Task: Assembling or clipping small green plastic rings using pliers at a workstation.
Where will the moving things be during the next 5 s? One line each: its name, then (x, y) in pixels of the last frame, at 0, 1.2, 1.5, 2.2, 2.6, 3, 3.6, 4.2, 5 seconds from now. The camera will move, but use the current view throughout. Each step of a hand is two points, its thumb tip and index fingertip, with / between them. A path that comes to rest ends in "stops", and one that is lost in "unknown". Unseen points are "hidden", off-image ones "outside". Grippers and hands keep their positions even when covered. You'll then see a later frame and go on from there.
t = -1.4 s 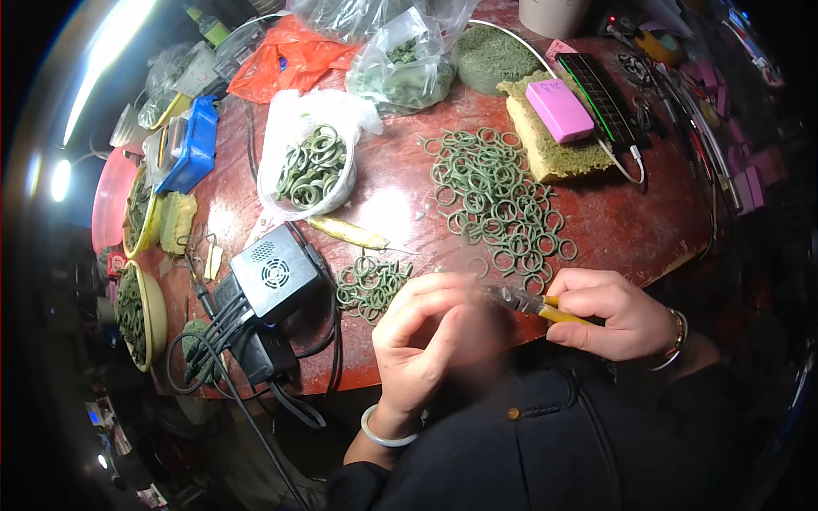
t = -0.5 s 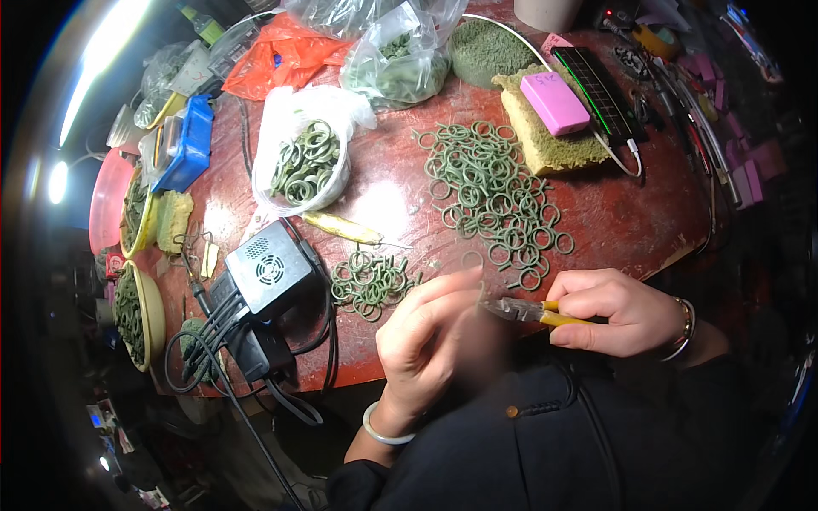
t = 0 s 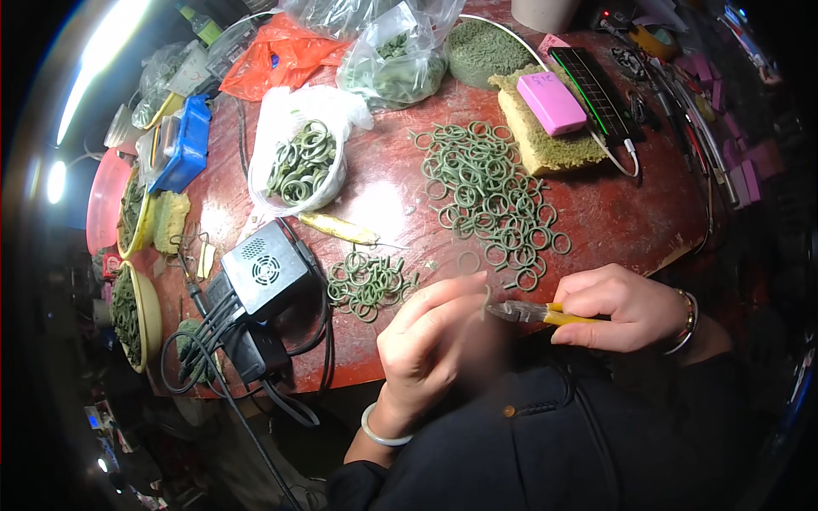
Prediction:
yellow-handled cutting pliers: (544, 313) (482, 259) (520, 267) (519, 300) (520, 300) (530, 295) (548, 273) stops
small green plastic ring: (486, 301) (478, 286) (473, 286) (460, 287) (461, 286) hidden hidden hidden hidden
small green plastic ring: (469, 262) (469, 262) (469, 262) (469, 262) (469, 262) (469, 262) (471, 266) (472, 271) (477, 290)
left hand: (475, 312)/(479, 296) (473, 310)/(465, 289) (439, 300)/(441, 290) (448, 305)/(449, 291) (449, 301)/(450, 292) (437, 306)/(434, 295) (474, 279)/(473, 263) (459, 311)/(466, 278) (454, 295)/(457, 283)
right hand: (558, 348)/(557, 334) (499, 289)/(502, 267) (525, 307)/(538, 287) (529, 339)/(549, 324) (529, 337)/(546, 322) (539, 329)/(555, 317) (552, 301)/(562, 302) (554, 294)/(564, 303) (552, 291)/(564, 308)

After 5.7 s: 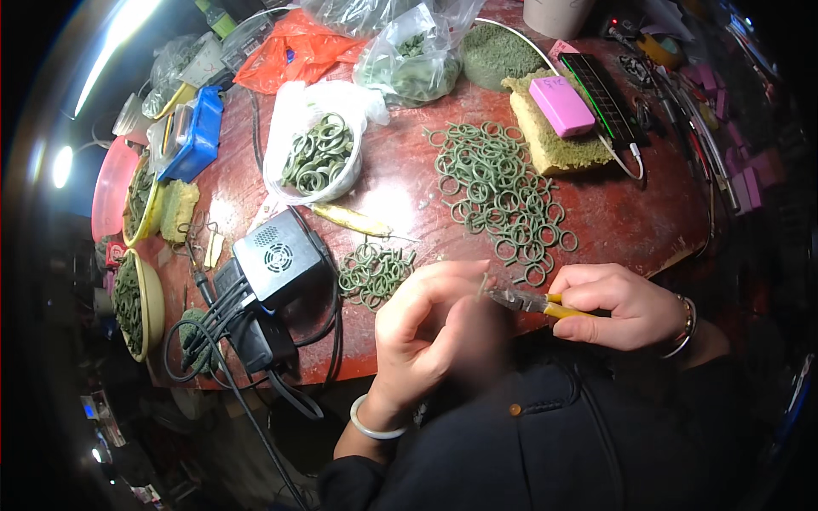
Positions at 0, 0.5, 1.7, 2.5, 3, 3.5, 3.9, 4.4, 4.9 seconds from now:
yellow-handled cutting pliers: (546, 304) (545, 306) (506, 237) (530, 298) (530, 300) (532, 303) (560, 260) stops
small green plastic ring: (483, 286) (487, 291) (497, 273) (473, 279) (477, 279) (465, 280) hidden hidden hidden
left hand: (460, 299)/(472, 290) (460, 302)/(476, 294) (477, 291)/(471, 268) (454, 293)/(457, 284) (457, 297)/(461, 285) (450, 298)/(449, 285) (470, 280)/(474, 261) (494, 279)/(491, 267) (464, 273)/(465, 257)
right hand: (557, 340)/(550, 326) (555, 342)/(551, 329) (516, 276)/(521, 259) (539, 339)/(560, 322) (541, 340)/(551, 323) (541, 336)/(559, 320) (559, 288)/(571, 297) (558, 290)/(568, 300) (556, 291)/(564, 299)

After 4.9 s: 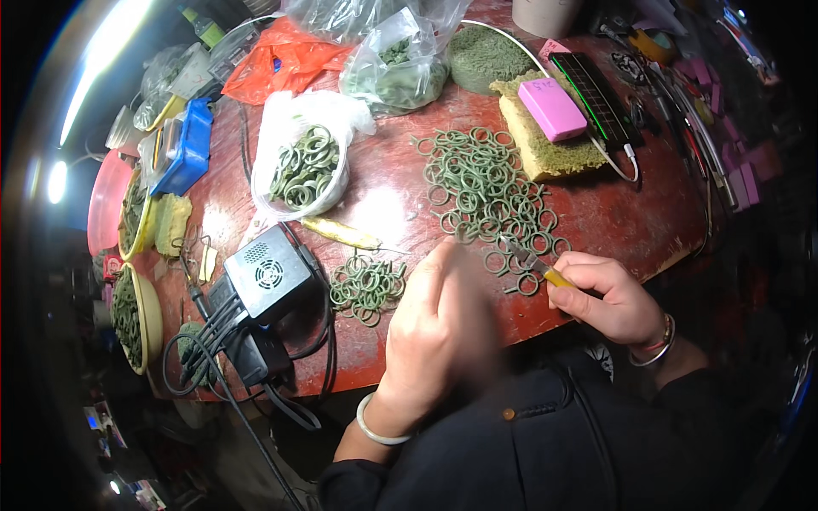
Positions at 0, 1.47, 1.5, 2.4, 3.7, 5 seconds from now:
yellow-handled cutting pliers: (548, 272) (498, 258) (499, 259) (534, 312) (498, 259) (528, 312)
small green plastic ring: hidden (497, 301) (498, 301) (476, 296) (489, 302) (466, 294)
left hand: (455, 284)/(456, 267) (487, 318)/(482, 307) (489, 318)/(484, 304) (457, 312)/(460, 297) (473, 309)/(472, 297) (452, 312)/(455, 306)
right hand: (549, 300)/(558, 307) (502, 294)/(507, 269) (503, 295)/(508, 271) (544, 347)/(545, 333) (501, 308)/(505, 290) (540, 350)/(536, 329)

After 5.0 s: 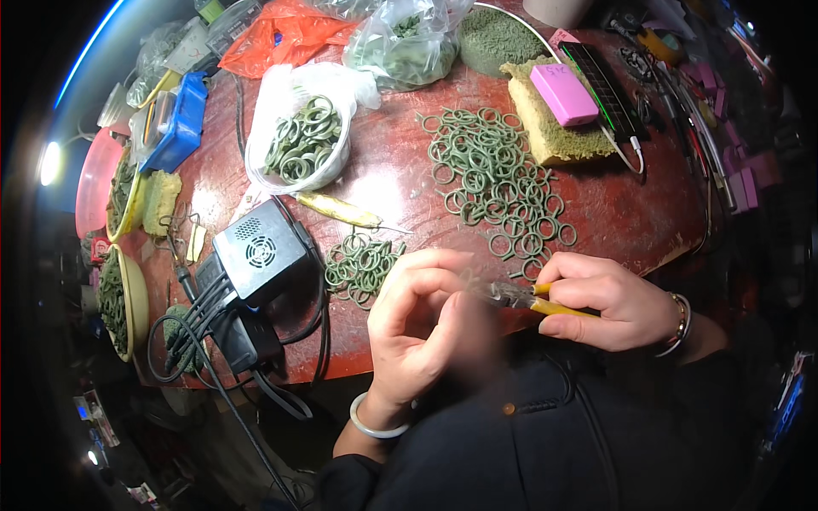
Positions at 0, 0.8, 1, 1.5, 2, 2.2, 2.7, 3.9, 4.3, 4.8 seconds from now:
yellow-handled cutting pliers: (533, 299) (531, 300) (532, 299) (544, 287) (560, 253) (564, 253) (559, 257) (540, 226) (505, 226) (544, 286)
small green plastic ring: (470, 278) (470, 280) (470, 280) (437, 263) hidden hidden hidden hidden hidden hidden
small green plastic ring: (501, 245) (501, 245) (501, 245) (501, 245) (501, 248) hidden hidden (504, 275) (490, 287) (459, 263)
right hand: (545, 339)/(540, 317) (544, 338)/(538, 317) (543, 339)/(540, 318) (550, 322)/(557, 312) (561, 280)/(570, 294) (565, 278)/(573, 295) (559, 283)/(572, 298) (533, 282)/(543, 273) (501, 279)/(508, 265) (549, 323)/(555, 312)

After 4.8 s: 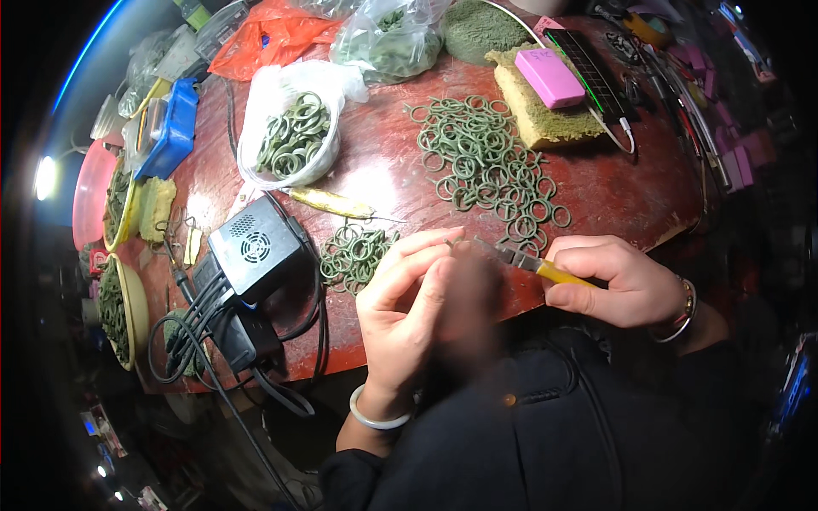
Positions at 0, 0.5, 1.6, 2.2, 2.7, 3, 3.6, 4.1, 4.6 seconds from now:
yellow-handled cutting pliers: (541, 267) (531, 276) (501, 212) (514, 211) (537, 264) (536, 269) (539, 271) (542, 263) (556, 246)
small green plastic ring: (454, 248) (466, 249) (482, 241) (485, 248) (467, 249) (471, 250) (473, 252) (410, 271) hidden
left hand: (449, 270)/(455, 252) (454, 271)/(457, 254) (474, 257)/(470, 246) (465, 273)/(469, 255) (456, 272)/(456, 253) (457, 270)/(460, 258) (463, 276)/(464, 256) (390, 277)/(378, 260) (440, 253)/(436, 232)
right hand: (547, 304)/(554, 293) (543, 318)/(544, 302) (507, 263)/(514, 251) (521, 258)/(528, 242) (547, 303)/(557, 288) (549, 309)/(546, 289) (548, 309)/(548, 288) (549, 299)/(565, 286) (557, 278)/(569, 275)

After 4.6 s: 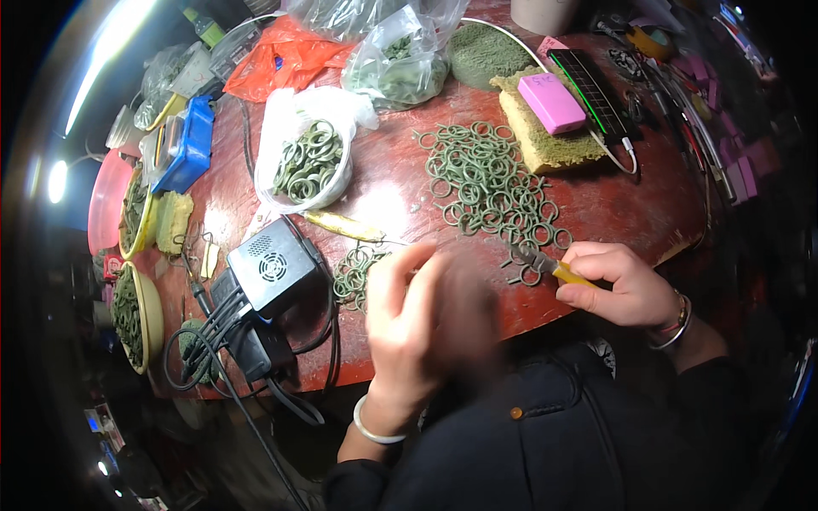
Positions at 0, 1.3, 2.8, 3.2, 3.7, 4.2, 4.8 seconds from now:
yellow-handled cutting pliers: (557, 268) hidden hidden hidden hidden (607, 206) (607, 206)
yellow tape-wrapped craft knife: (345, 226) (345, 226) (352, 217) (443, 208) (594, 227) (574, 265) (562, 264)
small green plastic ring: hidden hidden (493, 299) (475, 286) (469, 278) stops
left hand: (447, 275)/(443, 256) (474, 237)/(475, 215) (498, 321)/(488, 312) (475, 306)/(469, 295) (465, 283)/(463, 265) (464, 290)/(450, 249) (462, 294)/(462, 247)
right hand: (557, 299)/(571, 296) (586, 243)/(607, 225) (377, 219)/(398, 208) (483, 219)/(476, 205) (659, 236)/(602, 230) (562, 279)/(534, 224) (530, 281)/(514, 262)

